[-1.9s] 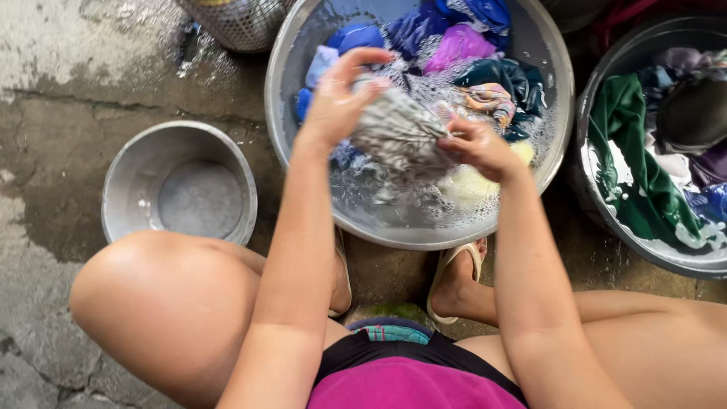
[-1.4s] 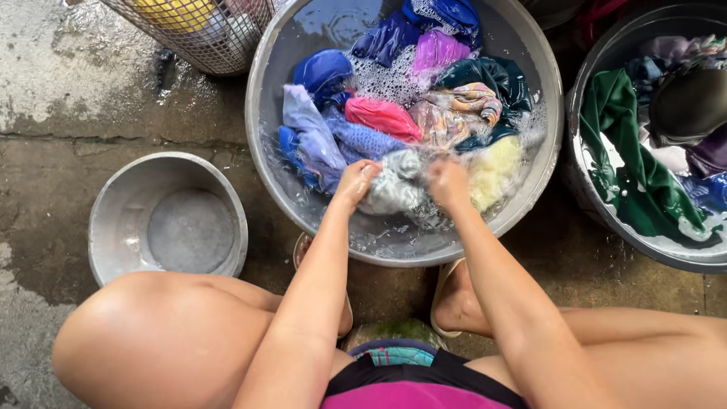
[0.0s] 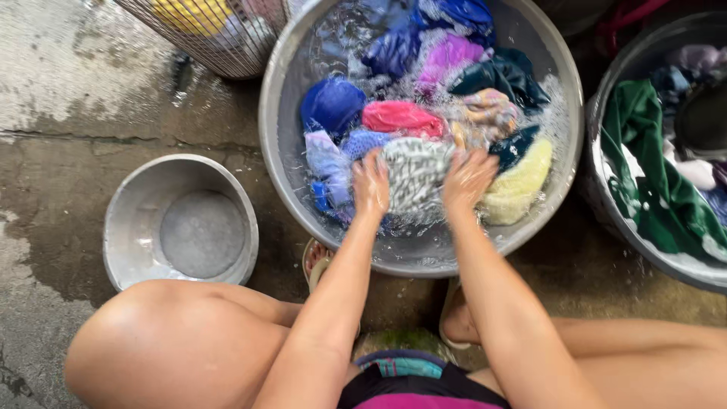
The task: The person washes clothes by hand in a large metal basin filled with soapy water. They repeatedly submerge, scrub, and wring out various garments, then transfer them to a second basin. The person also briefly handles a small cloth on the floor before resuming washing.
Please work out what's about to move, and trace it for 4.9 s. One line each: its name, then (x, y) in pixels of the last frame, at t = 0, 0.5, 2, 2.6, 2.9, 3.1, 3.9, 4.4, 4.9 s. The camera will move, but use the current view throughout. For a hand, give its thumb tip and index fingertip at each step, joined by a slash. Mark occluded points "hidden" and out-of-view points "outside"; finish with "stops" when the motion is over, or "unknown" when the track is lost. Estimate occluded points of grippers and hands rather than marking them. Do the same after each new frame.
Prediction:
grey and white patterned garment: (415, 176) (449, 131) (417, 156) hidden hidden hidden hidden hidden hidden
periwinkle dotted garment with black trim: (363, 143) (363, 143) (363, 143) (363, 143) (385, 152) (407, 148) (446, 166) (421, 121) (406, 167)
left hand: (388, 169)/(380, 154) (454, 179)/(410, 124) (427, 133)/(419, 132) (344, 55)/(334, 46) (383, 174)/(376, 156) (387, 157)/(387, 148) (421, 177)/(405, 161) (307, 64)/(310, 66) (395, 196)/(375, 159)
right hand: (453, 153)/(471, 149) (454, 100)/(472, 86) (420, 129)/(408, 133) (371, 66)/(376, 63) (405, 177)/(409, 166) (439, 132)/(447, 117) (442, 139)/(445, 141) (526, 93)/(538, 89) (448, 172)/(458, 166)

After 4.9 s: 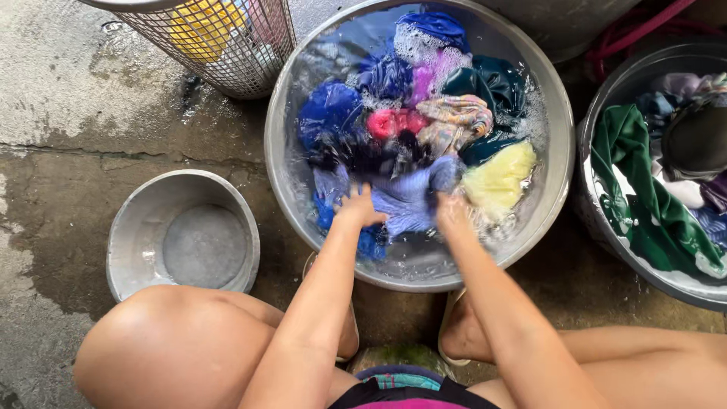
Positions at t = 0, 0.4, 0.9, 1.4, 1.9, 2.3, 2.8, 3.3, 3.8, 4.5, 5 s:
periwinkle dotted garment with black trim: (400, 191) (472, 108) (451, 137) (440, 161) (472, 181) (412, 163) outside hidden hidden hidden hidden
blue and lavender garment: (337, 210) (337, 210) (337, 210) (337, 210) (337, 210) (337, 210) (337, 210) (394, 217) (424, 170) (357, 118) (407, 151)
left hand: (389, 218)/(370, 181) (452, 188)/(424, 136) (424, 125)/(442, 118) (388, 132)/(434, 127) (466, 177)/(458, 158) (378, 130)/(394, 121) (303, 14)/(273, 7) (385, 205)/(376, 179) (367, 155)/(362, 143) (287, 69)/(317, 66) (391, 182)/(382, 158)
right hand: (443, 196)/(452, 190) (560, 34)/(538, 47) (484, 146)/(449, 125) (479, 145)/(464, 113) (455, 132)/(430, 136) (412, 136)/(390, 143) (358, 21)/(370, 17) (428, 178)/(431, 172) (479, 160)/(485, 153) (456, 165)/(450, 163) (436, 183)/(445, 163)

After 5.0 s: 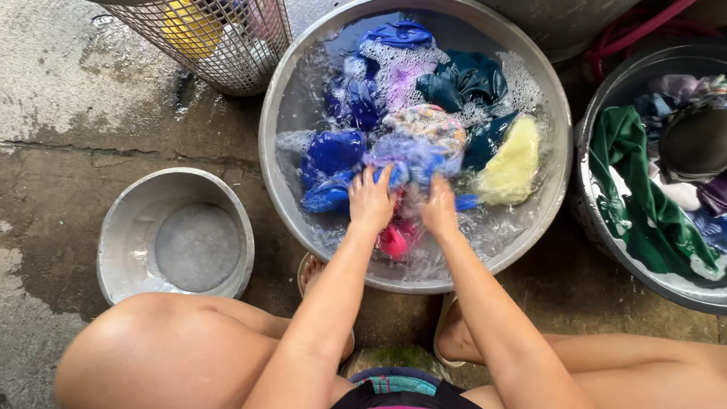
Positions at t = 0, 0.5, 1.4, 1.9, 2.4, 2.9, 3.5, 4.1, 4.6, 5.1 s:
blue and lavender garment: (403, 168) (440, 166) (432, 140) (426, 171) (410, 173) (436, 146) (434, 144) (331, 14) (223, 9) (223, 9)
royal blue garment: (334, 157) (334, 157) (334, 157) (334, 157) (334, 157) (334, 157) (334, 157) (334, 157) (346, 166) (406, 169)
left hand: (388, 192)/(378, 167) (367, 178)/(367, 180) (416, 134)/(397, 97) (401, 212)/(382, 165) (417, 205)/(388, 165) (415, 135)/(418, 116) (408, 123)/(430, 125) outside (336, 129)/(333, 118) (375, 155)/(365, 149)
right hand: (432, 192)/(441, 173) (550, 145)/(552, 129) (468, 100)/(461, 88) (433, 182)/(457, 153) (422, 148)/(416, 151) (488, 141)/(449, 123) (461, 127)/(446, 136) outside (365, 163)/(367, 129) (447, 152)/(447, 140)

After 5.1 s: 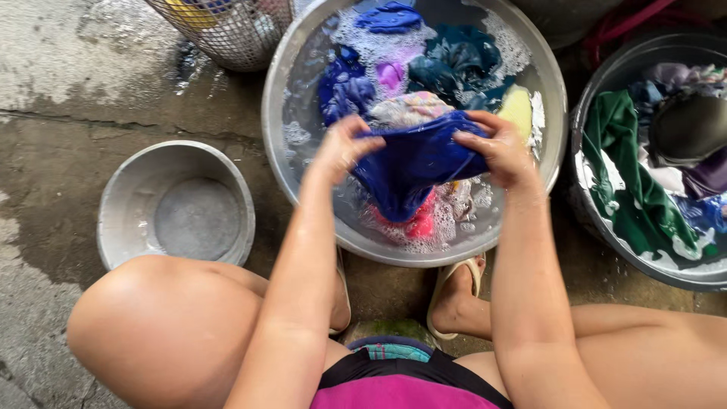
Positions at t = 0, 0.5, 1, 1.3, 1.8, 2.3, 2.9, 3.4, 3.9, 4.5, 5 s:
royal blue garment: (416, 159) (390, 187) (413, 186) (404, 186) (443, 103) (452, 119) (427, 145) (404, 101) (240, 17) stops
coral pink garment: (407, 218) (407, 218) (407, 218) (407, 218) (407, 218) (407, 218) (407, 218) (407, 218) (407, 218) (428, 182) (417, 187)
left hand: (383, 144)/(372, 137) (374, 162)/(372, 160) (395, 156)/(398, 162) (393, 175)/(366, 145) (378, 121)/(397, 111) (416, 128)/(422, 108) (423, 120)/(431, 124) (378, 54)/(379, 49) outside (393, 154)/(398, 171) (385, 162)/(396, 173)
right hand: (459, 142)/(458, 129) (413, 163)/(418, 158) (415, 125)/(422, 134) (404, 159)/(411, 143) (497, 73)/(496, 66) (511, 85)/(483, 76) (449, 126)/(429, 122) (428, 74)/(415, 75) (381, 74)/(392, 47) (461, 145)/(462, 128) (426, 157)/(427, 158)

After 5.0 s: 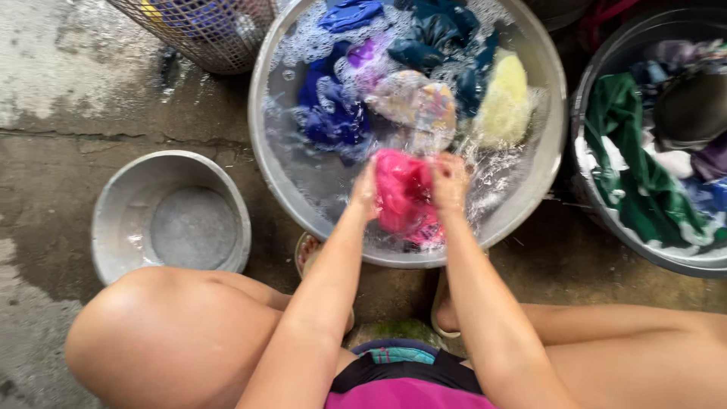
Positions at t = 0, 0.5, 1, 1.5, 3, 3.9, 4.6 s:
coral pink garment: (404, 193) (413, 160) (445, 168) (526, 51) (402, 138) hidden hidden
multicolored peach patterned garment: (413, 108) (413, 108) (413, 108) (413, 108) (413, 108) (428, 141) (410, 180)
left hand: (376, 158)/(389, 168) (359, 144)/(340, 125) (449, 198)/(410, 166) (441, 110)/(424, 88) (420, 117)/(422, 118) (402, 118)/(403, 97) (387, 142)/(390, 147)
right hand: (419, 155)/(420, 154) (459, 121)/(472, 117) (427, 130)/(436, 142) outside (414, 107)/(396, 118) (415, 147)/(418, 130) (441, 139)/(440, 154)

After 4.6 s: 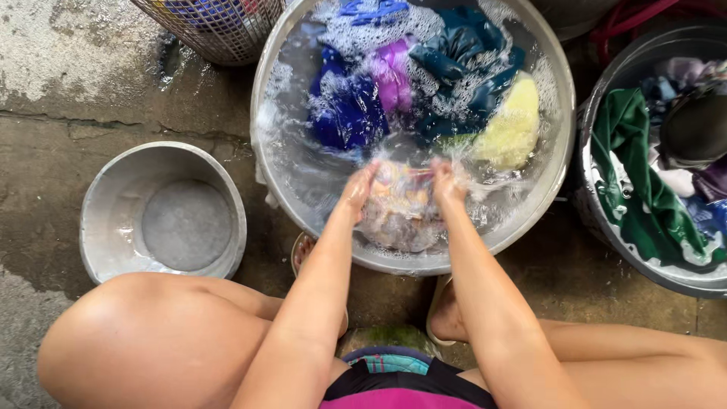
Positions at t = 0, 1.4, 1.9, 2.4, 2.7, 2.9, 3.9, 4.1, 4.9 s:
multicolored peach patterned garment: (401, 204) (434, 128) (452, 127) (445, 178) (315, 6) outside hidden hidden hidden
dark navy garment: (345, 107) (345, 107) (345, 107) (345, 107) (345, 107) (345, 107) (399, 131) (398, 140) (390, 151)
left hand: (380, 165)/(382, 169) (406, 116)/(431, 108) (404, 97)/(447, 91) (454, 170)/(458, 170) outside outside (356, 108)/(358, 90) (365, 126)/(343, 106) (364, 132)/(345, 125)
right hand: (433, 165)/(431, 180) (489, 122)/(446, 99) (483, 105)/(478, 103) (428, 159)/(409, 159) outside/(342, 17) outside (499, 125)/(504, 110) (450, 127)/(466, 116) (445, 105)/(447, 119)

